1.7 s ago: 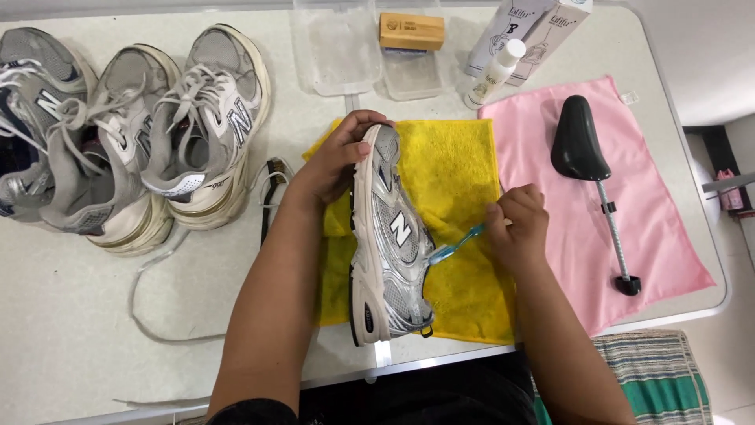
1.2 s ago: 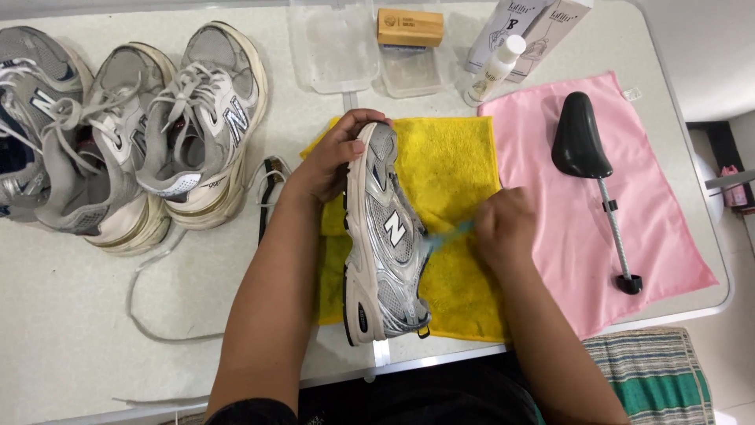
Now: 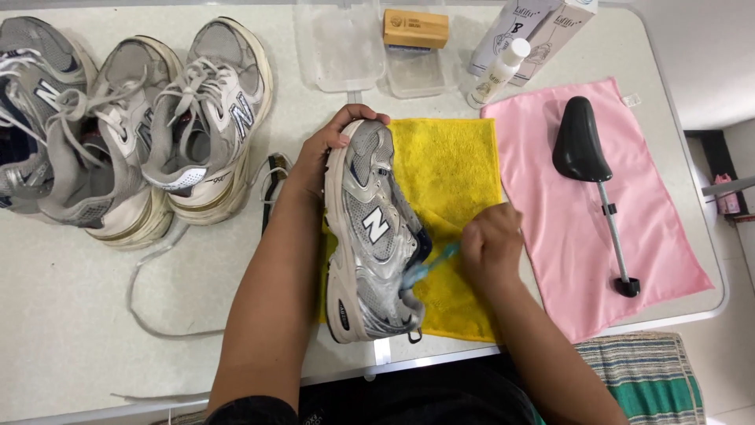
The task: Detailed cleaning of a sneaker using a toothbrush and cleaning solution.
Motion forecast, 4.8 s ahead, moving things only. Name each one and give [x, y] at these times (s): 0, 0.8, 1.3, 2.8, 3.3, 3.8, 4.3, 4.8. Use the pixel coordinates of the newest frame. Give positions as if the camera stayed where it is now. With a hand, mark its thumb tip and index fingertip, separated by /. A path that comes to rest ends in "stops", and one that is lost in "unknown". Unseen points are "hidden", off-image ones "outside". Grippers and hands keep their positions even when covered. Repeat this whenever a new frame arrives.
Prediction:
unlaced silver-grey sneaker: [372, 231] [371, 231] [375, 232] [389, 234] [388, 233] [387, 234] [377, 233] [371, 234]
blue toothbrush: [440, 259] [437, 261] [429, 272] [451, 232] [461, 242] [457, 237] [448, 242] [437, 241]
left hand: [343, 142]/[376, 118] [346, 141]/[377, 116] [355, 139]/[382, 116] [374, 137]/[391, 120] [376, 138]/[392, 118] [371, 140]/[390, 119] [358, 139]/[381, 115] [351, 137]/[378, 115]
right hand: [475, 224]/[474, 246] [470, 228]/[467, 244] [461, 234]/[461, 256] [475, 197]/[485, 218] [465, 231]/[478, 220] [485, 206]/[486, 222] [475, 216]/[473, 238] [459, 217]/[462, 242]

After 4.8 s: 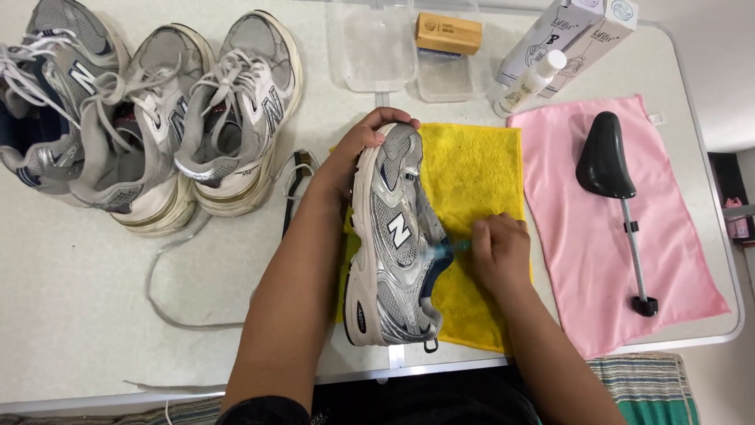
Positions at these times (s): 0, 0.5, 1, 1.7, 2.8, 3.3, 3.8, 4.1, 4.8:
unlaced silver-grey sneaker: [394, 236] [396, 236] [399, 235] [401, 234] [416, 245] [409, 243] [410, 242] [412, 245] [415, 238]
blue toothbrush: [457, 247] [456, 271] [454, 303] [466, 278] [412, 20] [386, 24] [395, 66] [407, 61] [509, 165]
left hand: [381, 138]/[408, 117] [383, 137]/[410, 117] [386, 140]/[413, 117] [389, 139]/[414, 117] [402, 147]/[422, 120] [405, 146]/[422, 118] [407, 146]/[423, 119] [407, 147]/[423, 120] [401, 151]/[421, 120]
right hand: [482, 225]/[481, 250] [484, 242]/[485, 262] [473, 261]/[487, 275] [471, 231]/[505, 246] [450, 44]/[440, 37] [421, 40]/[413, 40] [432, 57]/[427, 58] [447, 61]/[442, 56] [535, 161]/[533, 176]

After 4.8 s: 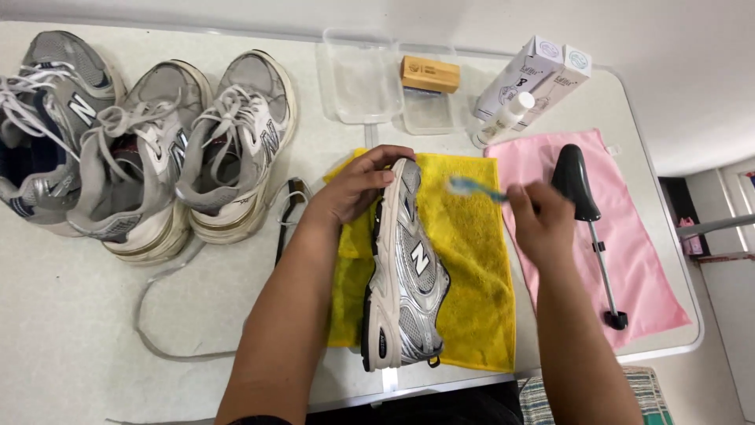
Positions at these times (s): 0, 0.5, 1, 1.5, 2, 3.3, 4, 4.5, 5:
unlaced silver-grey sneaker: [407, 262] [404, 263] [403, 265] [398, 263] [392, 264] [460, 266] [444, 273] stops
blue toothbrush: [490, 192] [444, 264] [438, 278] [438, 266] [433, 261] [535, 203] [520, 223] [486, 258] [484, 275]
left hand: [393, 181]/[410, 153] [392, 180]/[411, 154] [392, 182]/[410, 156] [385, 181]/[409, 153] [379, 179]/[408, 154] [430, 330]/[405, 290] [399, 228]/[415, 218] [420, 227]/[436, 222] [416, 226]/[431, 222]
right hand: [513, 189]/[512, 203] [467, 233]/[474, 252] [450, 239]/[464, 261] [453, 234]/[468, 253] [452, 231]/[463, 252] [539, 205]/[523, 219] [539, 204]/[533, 228] [495, 218]/[509, 230] [481, 233]/[501, 244]

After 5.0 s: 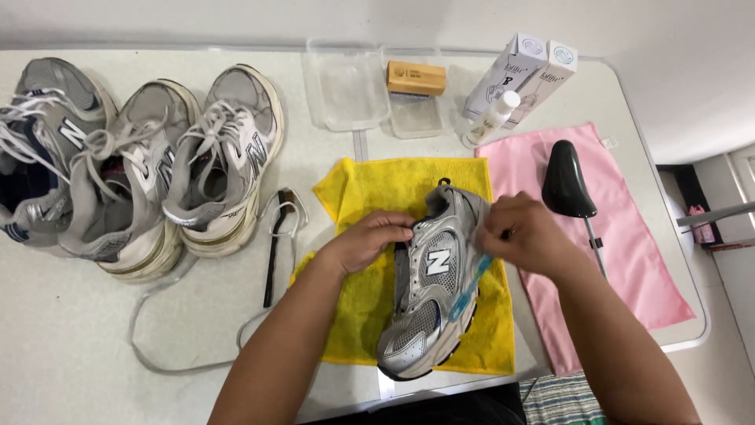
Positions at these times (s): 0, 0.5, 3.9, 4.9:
blue toothbrush: [477, 277] [477, 224] [479, 253] [490, 247]
left hand: [407, 230]/[423, 225] [405, 226]/[420, 226] [320, 228]/[336, 210] [395, 216]/[390, 200]
right hand: [472, 235]/[493, 245] [506, 202]/[516, 216] [504, 217]/[513, 238] [514, 207]/[522, 230]

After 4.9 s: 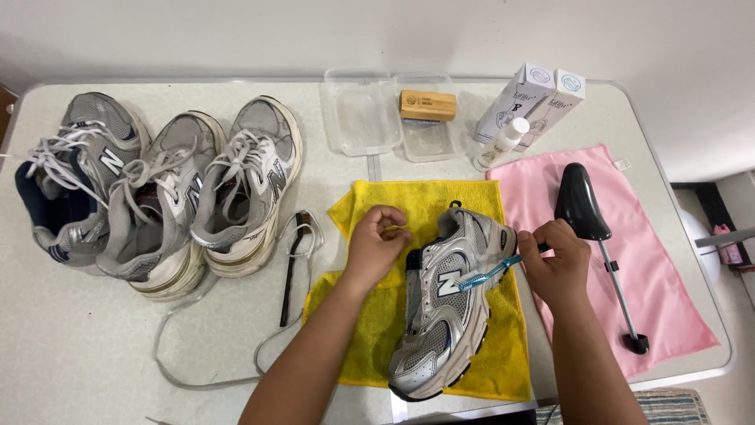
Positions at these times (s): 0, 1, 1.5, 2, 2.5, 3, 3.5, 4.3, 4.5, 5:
blue toothbrush: [500, 267] [382, 133] [413, 121] [511, 246] [478, 286] [467, 279] [452, 271] [475, 278] [496, 258] [503, 255]
left hand: [406, 235]/[401, 220] [432, 249]/[429, 249] [418, 238]/[421, 233] [426, 234]/[427, 236] [424, 240]/[431, 244] [427, 242]/[433, 242] [424, 240]/[434, 237] stops
right hand: [523, 228]/[532, 250] [409, 134]/[408, 133] [450, 125]/[446, 116] [535, 256]/[533, 245] [504, 264]/[516, 269] [492, 234]/[509, 248] [480, 222]/[491, 233] [501, 230]/[513, 243] [521, 228]/[540, 242] [529, 230]/[543, 250]

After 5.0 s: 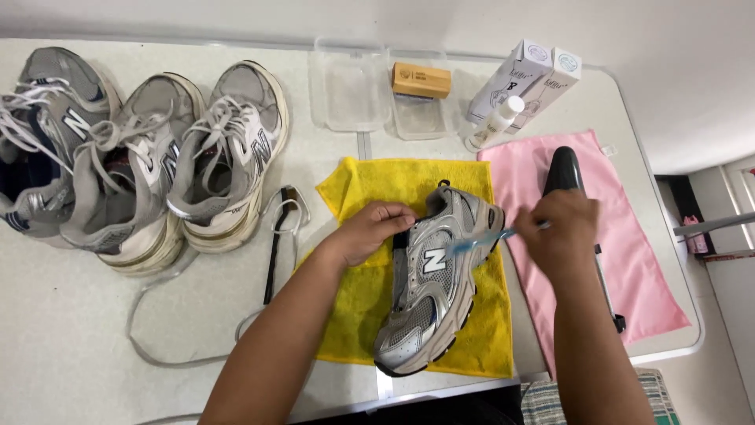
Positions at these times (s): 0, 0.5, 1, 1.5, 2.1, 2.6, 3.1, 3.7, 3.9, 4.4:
blue toothbrush: [492, 237] [508, 229] [482, 267] [509, 199] [385, 68] [387, 73] [382, 105] [370, 78] [365, 78] [362, 112]
right hand: [518, 213]/[531, 233] [527, 214]/[536, 228] [494, 229]/[509, 245] [540, 180]/[538, 211] [421, 87]/[407, 73] [410, 89]/[411, 87] [419, 110]/[420, 121] [398, 98]/[394, 93] [395, 100]/[389, 93] [409, 118]/[389, 112]

